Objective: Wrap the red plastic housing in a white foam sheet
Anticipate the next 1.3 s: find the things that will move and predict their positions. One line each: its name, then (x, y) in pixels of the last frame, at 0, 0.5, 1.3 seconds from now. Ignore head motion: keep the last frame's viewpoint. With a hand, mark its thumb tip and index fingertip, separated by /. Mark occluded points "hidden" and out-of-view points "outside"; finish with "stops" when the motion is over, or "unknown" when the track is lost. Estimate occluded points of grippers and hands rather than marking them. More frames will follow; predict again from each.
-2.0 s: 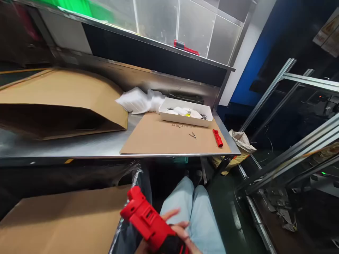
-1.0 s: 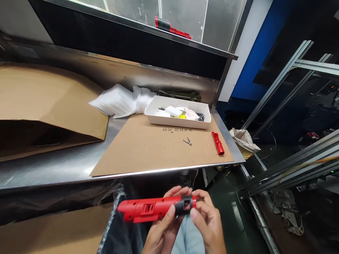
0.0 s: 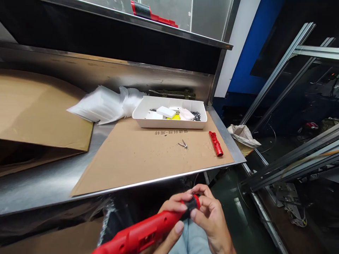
red plastic housing with black grip: (149, 231) (144, 213) (170, 208)
left hand: (181, 220)/(182, 212) (166, 208)/(169, 197) (165, 207)/(172, 192)
right hand: (189, 212)/(184, 212) (195, 218)/(188, 204) (182, 227)/(172, 220)

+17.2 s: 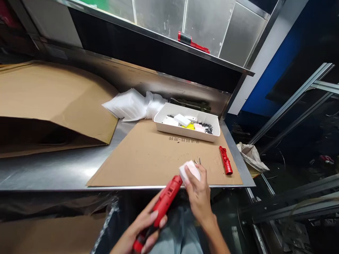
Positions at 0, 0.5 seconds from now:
small pinkish-white wiping pad: (190, 171) (174, 168)
right hand: (188, 181)/(185, 168) (175, 176)/(168, 167)

